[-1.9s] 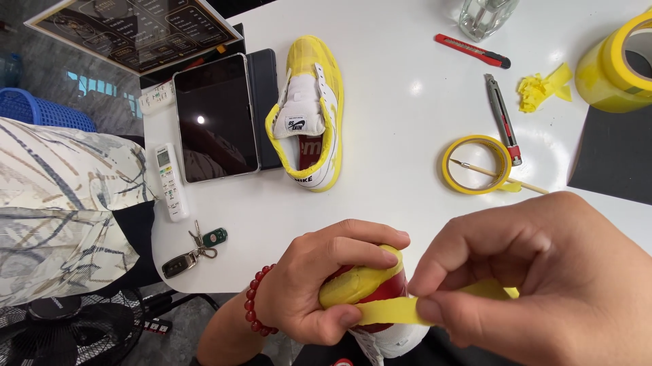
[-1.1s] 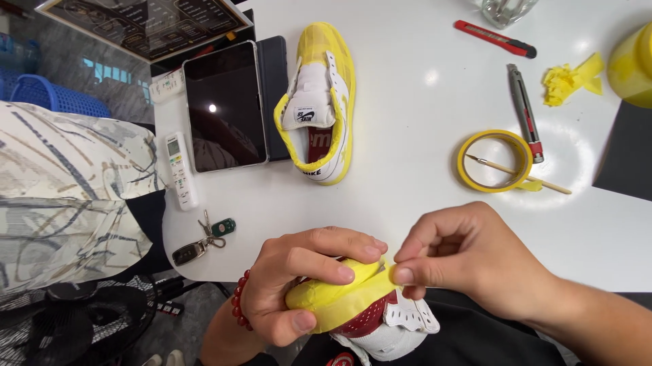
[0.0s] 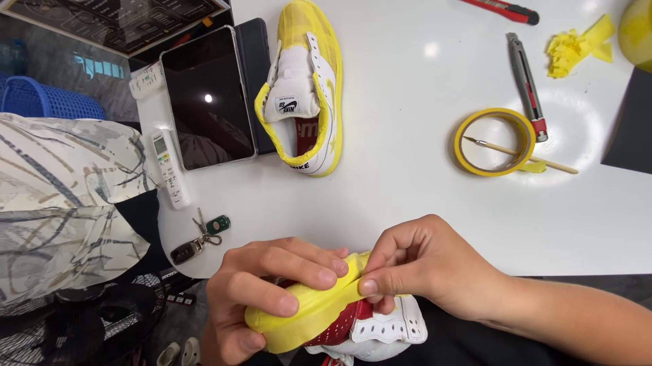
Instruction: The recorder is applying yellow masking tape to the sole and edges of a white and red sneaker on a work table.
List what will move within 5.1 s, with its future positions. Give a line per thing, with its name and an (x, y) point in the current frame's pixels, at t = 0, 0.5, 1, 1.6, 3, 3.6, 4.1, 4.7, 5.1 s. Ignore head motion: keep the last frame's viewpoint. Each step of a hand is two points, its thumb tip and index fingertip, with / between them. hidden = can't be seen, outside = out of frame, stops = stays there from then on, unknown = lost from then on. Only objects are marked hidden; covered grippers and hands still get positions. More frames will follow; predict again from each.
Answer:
white sneaker with red toe: (341, 313) (333, 308) (335, 303) (325, 300) (296, 302) (327, 260) (399, 219) (409, 206) (403, 199)
strip of yellow masking tape: (314, 320) (305, 313) (302, 313) (306, 317) (289, 307) (311, 245) (398, 185) (411, 174) (405, 173)
left hand: (259, 333)/(292, 300) (244, 328)/(278, 303) (210, 333)/(252, 315) (208, 349)/(264, 318) (287, 329)/(217, 299) (300, 250)/(271, 212) (400, 161)/(381, 135) (405, 135)/(399, 119) (394, 146)/(399, 128)
right hand: (370, 283)/(372, 282) (367, 285)/(367, 287) (364, 284)/(355, 281) (359, 302)/(355, 295) (353, 301)/(359, 309) (365, 277)/(369, 285) (420, 245)/(415, 250) (424, 233)/(419, 237) (420, 237)/(416, 242)

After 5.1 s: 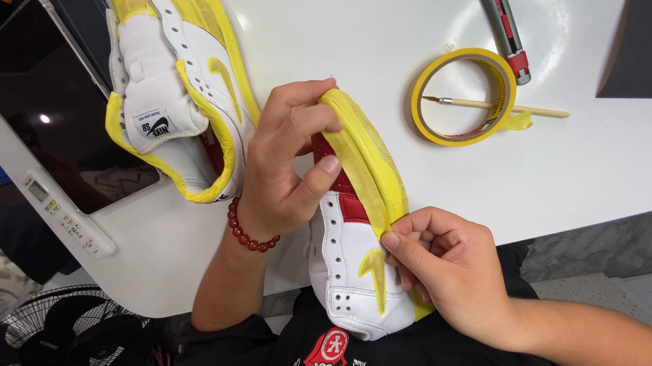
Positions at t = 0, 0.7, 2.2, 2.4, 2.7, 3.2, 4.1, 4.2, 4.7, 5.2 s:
white sneaker with red toe: (359, 224) (362, 223) (374, 226) (376, 224) (377, 221) (373, 210) (372, 206) (371, 206) (361, 214) (360, 226)
strip of yellow masking tape: (357, 173) (362, 175) (356, 177) (353, 176) (348, 179) (339, 168) (340, 178) (338, 176) (329, 177) (336, 179)
left hand: (330, 151)/(331, 121) (354, 182)/(348, 139) (372, 191)/(336, 114) (370, 194)/(352, 111) (359, 196)/(336, 112) (353, 191)/(323, 105) (359, 215)/(307, 105) (361, 217)/(305, 110) (347, 206)/(301, 121) (347, 227)/(303, 129)
right hand: (392, 240)/(390, 244) (397, 238)/(393, 243) (395, 239)/(392, 242) (404, 238)/(392, 243) (416, 210)/(413, 169) (407, 207)/(388, 162) (405, 208)/(386, 162) (404, 208)/(385, 161) (398, 212)/(382, 167) (369, 216)/(373, 147)

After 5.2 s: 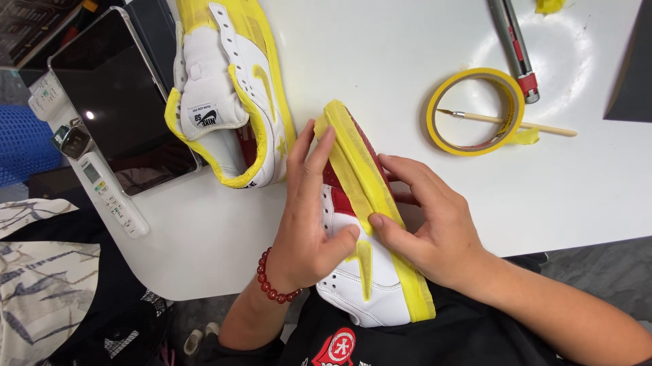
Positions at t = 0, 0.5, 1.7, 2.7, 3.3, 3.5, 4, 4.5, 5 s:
white sneaker with red toe: (367, 224) (365, 233) (358, 278) (350, 286) (352, 295) (345, 328) (332, 310) (337, 319) (341, 339)
strip of yellow masking tape: (348, 181) (351, 176) (346, 217) (351, 222) (342, 190) (328, 229) (284, 209) (272, 260) (281, 296)
left hand: (354, 225)/(323, 134) (370, 210)/(324, 113) (326, 217)/(316, 145) (323, 227)/(318, 151) (339, 256)/(322, 169) (344, 286)/(325, 194) (265, 309)/(251, 201) (273, 245)/(311, 183) (267, 242)/(319, 199)
right hand: (375, 217)/(382, 155) (382, 224)/(389, 164) (379, 266)/(386, 204) (389, 278)/(385, 259) (416, 335)/(396, 240) (412, 329)/(358, 227) (406, 282)/(393, 216) (325, 345)/(258, 266) outside/(255, 309)

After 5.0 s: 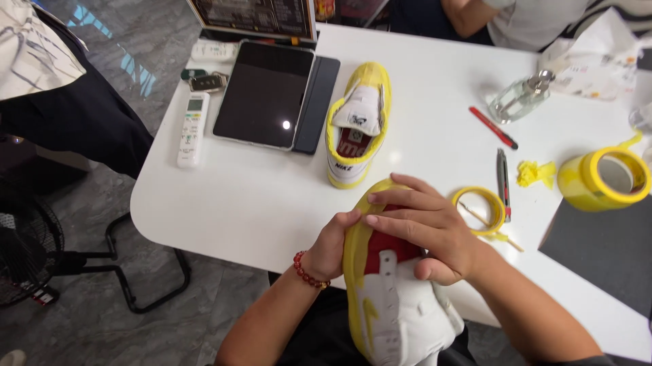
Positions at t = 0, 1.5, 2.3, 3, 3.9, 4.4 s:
white sneaker with red toe: (392, 280) (365, 209) (353, 191) (349, 195) (340, 189) (325, 194)
strip of yellow masking tape: (362, 234) (359, 167) (321, 166) (293, 190) (292, 200) (282, 198)
left hand: (353, 205)/(393, 202) (343, 165)/(340, 128) (315, 191)/(299, 129) (310, 223)/(262, 144) (336, 251)/(248, 167) (323, 207)/(259, 150)
right hand: (418, 269)/(370, 216) (371, 259)/(367, 232) (367, 276)/(368, 259) (366, 250)/(375, 242) (370, 240)/(381, 230) (373, 249)/(381, 232)

